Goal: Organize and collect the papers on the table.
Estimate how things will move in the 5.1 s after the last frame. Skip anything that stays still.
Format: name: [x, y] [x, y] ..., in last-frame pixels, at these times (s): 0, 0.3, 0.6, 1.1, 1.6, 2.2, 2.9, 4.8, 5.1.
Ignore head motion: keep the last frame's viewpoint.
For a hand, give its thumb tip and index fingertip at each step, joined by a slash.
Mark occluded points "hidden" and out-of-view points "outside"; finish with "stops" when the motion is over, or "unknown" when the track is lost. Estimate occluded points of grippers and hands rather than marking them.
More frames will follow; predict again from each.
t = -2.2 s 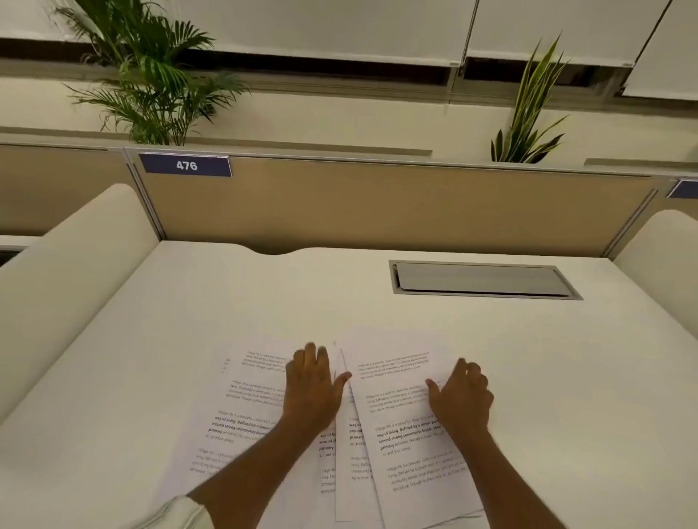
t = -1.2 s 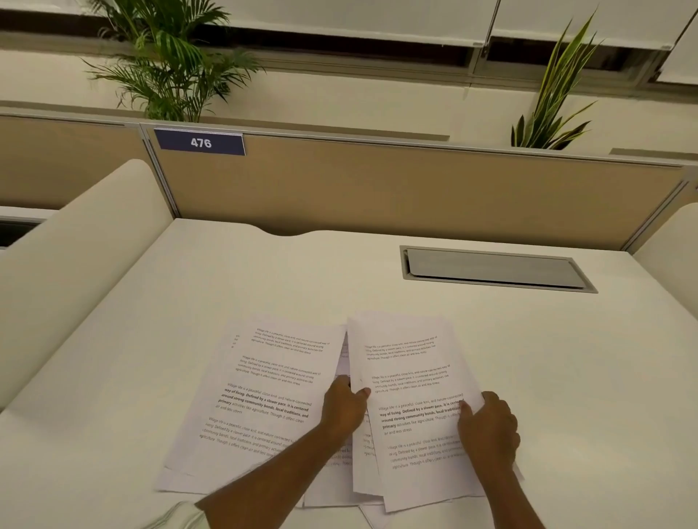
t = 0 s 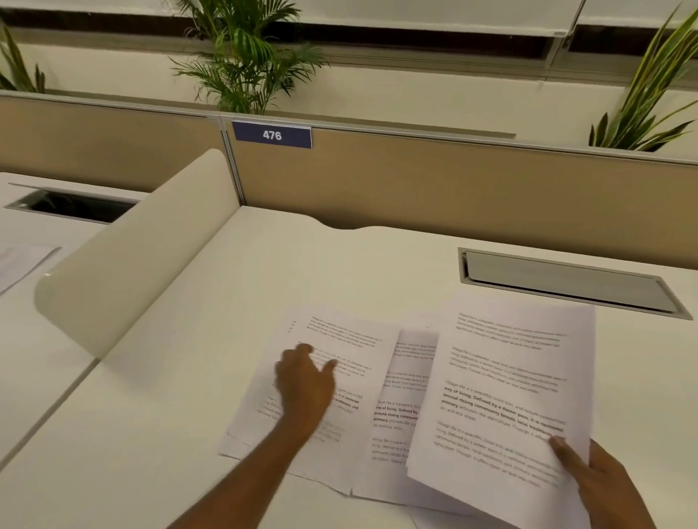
stack of printed white papers: [322, 395] [321, 397] [314, 390] [281, 343] [351, 360] [335, 422] [252, 379] [239, 373] [250, 386]
few printed white sheets: [507, 409] [498, 408] [501, 409] [502, 411] [453, 403] hidden hidden hidden hidden
printed white paper sheet: [401, 414] [401, 414] [401, 414] [401, 414] [401, 414] [401, 414] [419, 414] hidden hidden
few printed white sheets: hidden hidden hidden hidden hidden hidden [355, 371] [412, 419] [433, 397]
left hand: [336, 360]/[312, 350] [289, 386]/[243, 379] [272, 380]/[259, 371] [234, 343]/[239, 348] [296, 367]/[305, 368] [281, 423]/[283, 406] [217, 395]/[224, 380] [207, 397]/[201, 376] [224, 402]/[221, 375]
right hand: [541, 424]/[540, 434] [537, 434]/[536, 438] [544, 441]/[541, 438] [547, 441]/[543, 437] [449, 430]/[444, 414] [366, 436]/[358, 443] [464, 450]/[491, 436] [484, 429]/[500, 413] [515, 405]/[511, 407]

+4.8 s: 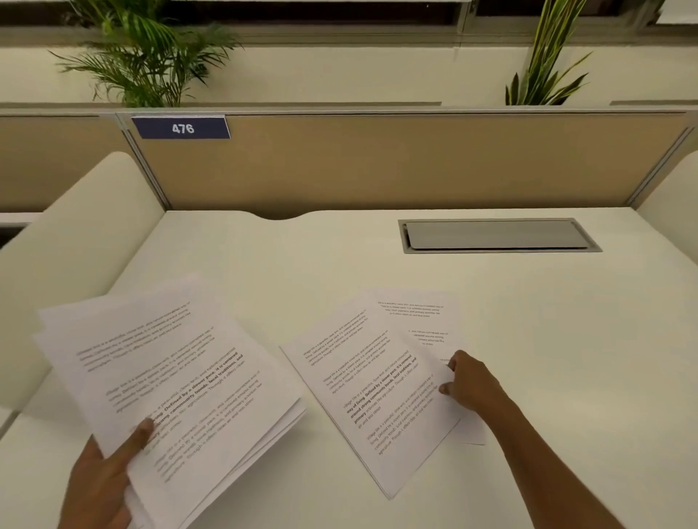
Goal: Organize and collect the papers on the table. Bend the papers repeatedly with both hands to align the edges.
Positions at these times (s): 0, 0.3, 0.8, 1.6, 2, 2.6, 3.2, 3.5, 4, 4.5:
stack of printed white papers: [174, 393] [192, 403] [224, 419] [270, 397] [236, 396] [266, 395] [338, 381] [352, 314] [355, 303] [355, 326]
few printed white sheets: [376, 393] [392, 368] [322, 360] hidden hidden hidden hidden hidden hidden hidden
printed white paper sheet: [425, 333] [425, 333] [425, 333] [425, 333] [406, 361] [413, 299] hidden hidden hidden hidden
left hand: [149, 425]/[140, 403] [171, 424]/[163, 397] [217, 393]/[228, 381] [222, 418]/[216, 399] [190, 421]/[185, 405] [218, 411]/[213, 391] [297, 404]/[287, 375] [297, 358]/[294, 340] [299, 336]/[301, 326] [313, 337]/[309, 324]
right hand: [440, 388]/[453, 369] [462, 359]/[459, 362] [403, 371]/[397, 363] [395, 372]/[417, 359] [442, 404]/[475, 397] [474, 346]/[469, 345] [389, 395]/[412, 370] [405, 354]/[402, 342] [402, 340]/[407, 323] [392, 337]/[400, 322]

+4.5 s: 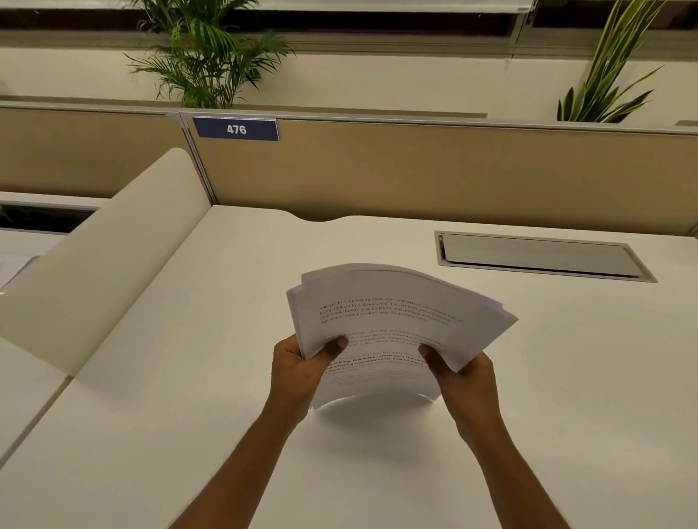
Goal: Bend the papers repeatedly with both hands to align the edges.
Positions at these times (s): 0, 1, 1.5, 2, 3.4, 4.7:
stack of printed white papers: [387, 333] [390, 342] [351, 329] [385, 396] [385, 371] [387, 363]
left hand: [346, 339]/[343, 326] [360, 367]/[355, 353] [362, 368]/[349, 349] [291, 360]/[275, 331] [329, 391]/[320, 366] [365, 406]/[353, 399]
right hand: [424, 348]/[433, 334] [417, 369]/[429, 365] [421, 377]/[417, 363] [468, 370]/[458, 372] [451, 389]/[455, 378] [423, 378]/[424, 357]

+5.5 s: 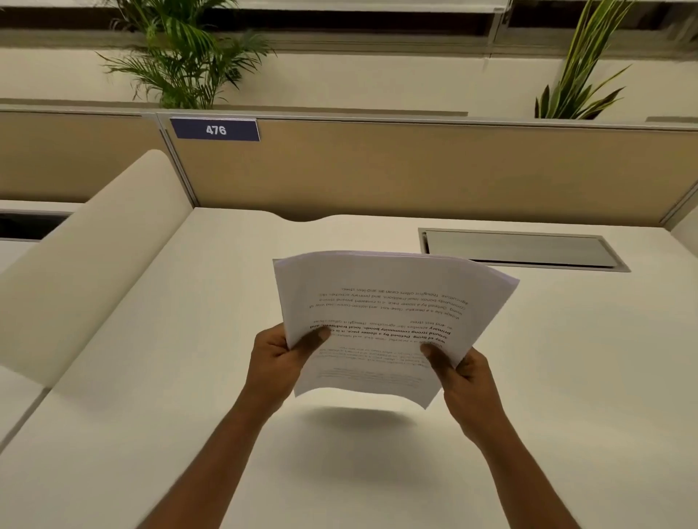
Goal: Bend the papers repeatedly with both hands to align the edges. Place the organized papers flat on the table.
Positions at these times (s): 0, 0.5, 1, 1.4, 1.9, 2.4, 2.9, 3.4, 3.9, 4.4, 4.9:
stack of printed white papers: [382, 325] [379, 340] [343, 313] [352, 342] [361, 356] [360, 351] [365, 351] [324, 324] [333, 369] [358, 383] [361, 388]
left hand: [323, 330]/[333, 330] [332, 350]/[337, 343] [317, 337]/[325, 323] [320, 363]/[318, 347] [300, 361]/[287, 331] [301, 374]/[298, 362] [307, 372]/[302, 365] [305, 365]/[301, 368] [325, 399]/[314, 404] [291, 442]/[301, 421] [299, 448]/[297, 431]
right hand: [426, 346]/[416, 334] [413, 362]/[412, 348] [413, 364]/[426, 357] [418, 376]/[413, 362] [444, 362]/[433, 353] [431, 372]/[428, 361] [435, 370]/[430, 358] [408, 335]/[410, 346] [371, 410]/[362, 407] [417, 428]/[415, 410] [418, 435]/[425, 419]

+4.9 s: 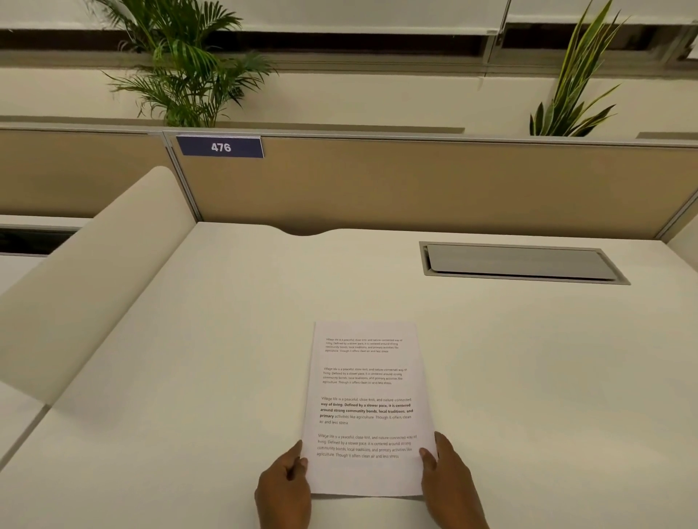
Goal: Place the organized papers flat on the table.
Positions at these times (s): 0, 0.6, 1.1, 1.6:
stack of printed white papers: [365, 404] [371, 381] [379, 274] [382, 262]
left hand: [304, 467]/[301, 448] [305, 441]/[304, 417] [328, 309]/[325, 296] [336, 288]/[334, 280]
right hand: [425, 452]/[430, 435] [437, 452]/[427, 446] [432, 316]/[426, 314] [427, 297]/[423, 307]

